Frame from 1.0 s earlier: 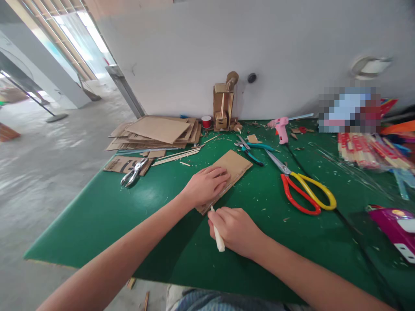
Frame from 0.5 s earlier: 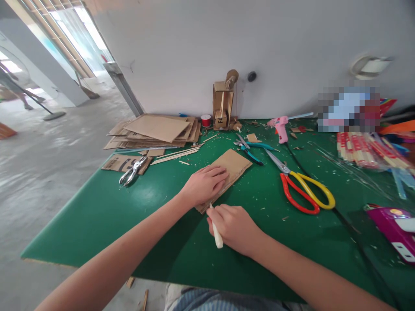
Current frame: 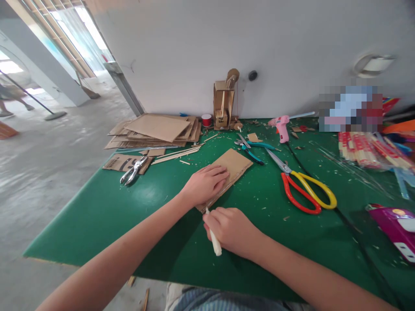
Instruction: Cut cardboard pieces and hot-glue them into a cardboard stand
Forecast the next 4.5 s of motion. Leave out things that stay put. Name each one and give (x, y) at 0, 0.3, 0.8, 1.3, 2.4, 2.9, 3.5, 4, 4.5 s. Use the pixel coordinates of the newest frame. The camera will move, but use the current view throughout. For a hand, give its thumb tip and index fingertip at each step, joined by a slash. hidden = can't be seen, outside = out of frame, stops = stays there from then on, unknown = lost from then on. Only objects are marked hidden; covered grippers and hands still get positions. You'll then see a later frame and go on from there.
creased rectangular cardboard piece: (226, 186) (226, 186) (223, 187) (223, 187) (179, 146) (187, 136) (197, 133) (188, 80) (199, 81)
narrow cardboard template piece: (222, 173) (222, 173) (222, 173) (199, 159) (186, 159) stops
white pen: (213, 234) (214, 230) (252, 201) (265, 161) (242, 159) (245, 156) stops
scissors with red and yellow handles: (292, 175) (292, 175) (292, 175) (292, 175) (292, 175) (291, 175) (306, 170) (259, 168) (260, 165)
left hand: (224, 180)/(230, 175) (224, 180)/(230, 174) (223, 180)/(215, 158) (196, 154)/(194, 148) (176, 148)/(175, 146) (193, 143)/(183, 135) (198, 140)/(190, 137) (202, 112)/(180, 99) (208, 107)/(185, 88)
right hand: (208, 222)/(211, 227) (211, 218)/(213, 223) (236, 196)/(230, 192) (246, 172)/(254, 151) (253, 165)/(248, 155) (298, 185)/(304, 176) (284, 181)/(297, 190) (257, 174)/(251, 185) unknown

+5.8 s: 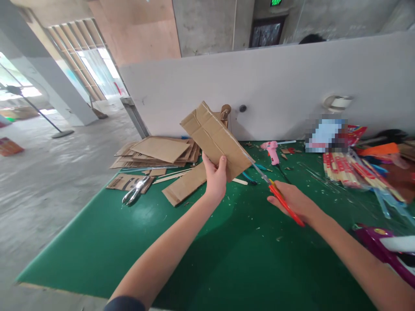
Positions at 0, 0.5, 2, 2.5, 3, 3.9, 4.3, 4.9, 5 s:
creased rectangular cardboard piece: (216, 143) (206, 138) (208, 138) (210, 141) (213, 139) (221, 142) (222, 143) (221, 147) (222, 149)
scissors with red and yellow handles: (273, 187) (259, 182) (262, 183) (262, 184) (265, 185) stops
left hand: (224, 156)/(206, 145) (215, 150)/(200, 140) (218, 152)/(209, 148) (219, 154)/(211, 150) (223, 154)/(215, 150) (231, 159)/(222, 152) (230, 160)/(223, 155) stops
right hand: (265, 197)/(276, 198) (254, 192)/(261, 191) (253, 188)/(263, 194) (255, 192)/(259, 195) (255, 189)/(267, 197) stops

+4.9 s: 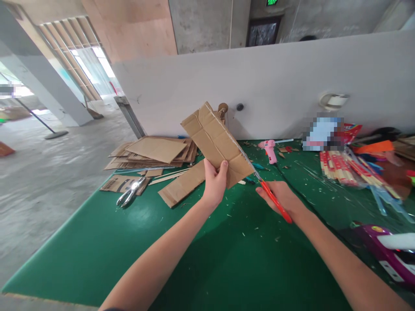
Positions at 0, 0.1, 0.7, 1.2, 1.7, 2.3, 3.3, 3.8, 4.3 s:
creased rectangular cardboard piece: (217, 146) (219, 148) (219, 150) (217, 154) (220, 160) (220, 160) (217, 159) (222, 160) (223, 160)
left hand: (226, 161)/(219, 156) (227, 162)/(219, 155) (227, 163)/(221, 158) (215, 153)/(214, 152) (223, 156)/(219, 152) (220, 155)/(218, 153) (216, 152)/(213, 151) (223, 154)/(220, 152) (226, 157)/(224, 155)
right hand: (255, 188)/(268, 197) (255, 187)/(266, 197) (255, 186)/(267, 198) (253, 190)/(269, 198) (253, 192)/(265, 198) (253, 189)/(262, 199) (252, 192)/(263, 198) (251, 191)/(255, 194) (252, 188)/(262, 198)

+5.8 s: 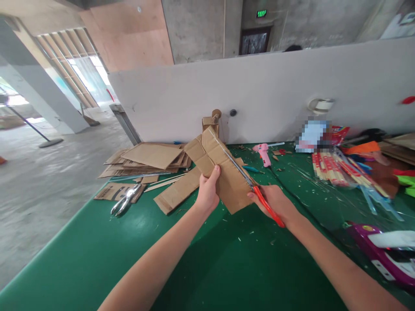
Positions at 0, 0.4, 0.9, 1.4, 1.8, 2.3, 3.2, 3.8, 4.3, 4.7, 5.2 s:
creased rectangular cardboard piece: (220, 169) (219, 167) (220, 169) (213, 168) (197, 160) (217, 169) (198, 154) (206, 155) (233, 176) (235, 179) (235, 179)
scissors with red and yellow handles: (255, 189) (256, 188) (254, 189) (252, 188) (252, 189) (269, 177) (258, 186) (253, 189) (257, 186) (258, 187) (260, 187)
left hand: (219, 166)/(218, 163) (220, 162)/(218, 160) (220, 164)/(219, 161) (212, 159)/(208, 160) (199, 156)/(192, 155) (212, 168)/(216, 161) (203, 152)/(198, 146) (209, 155)/(203, 148) (233, 170)/(228, 164) (235, 173)/(229, 166) (235, 174)/(230, 166)
right hand: (246, 193)/(255, 200) (248, 192)/(255, 201) (246, 196)/(253, 200) (246, 196)/(249, 202) (247, 196)/(252, 204) (270, 175)/(252, 191) (254, 191)/(247, 202) (249, 193)/(247, 205) (249, 188)/(252, 200) unknown

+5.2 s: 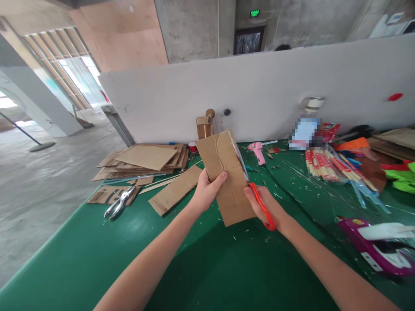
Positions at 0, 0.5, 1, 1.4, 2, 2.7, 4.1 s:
creased rectangular cardboard piece: (228, 178) (226, 177) (225, 177) (225, 177) (231, 182) (232, 181) (235, 186)
left hand: (227, 173)/(223, 166) (226, 173)/(224, 166) (225, 174)/(222, 166) (224, 174)/(222, 167) (231, 179)/(229, 172) (233, 180)/(232, 172) (234, 184)/(237, 178)

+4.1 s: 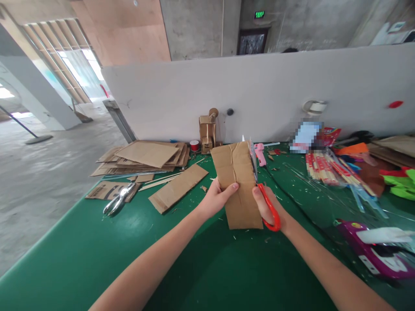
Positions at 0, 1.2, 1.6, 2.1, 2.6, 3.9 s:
creased rectangular cardboard piece: (238, 186) (216, 179) (207, 169) (209, 197) (211, 188) (188, 187)
scissors with red and yellow handles: hidden (254, 182) (251, 187) (261, 179) (266, 178) (250, 182)
left hand: (238, 184)/(240, 178) (218, 173)/(215, 161) (208, 173)/(208, 164) (209, 197)/(214, 188) (205, 178)/(202, 180) (185, 178)/(187, 176)

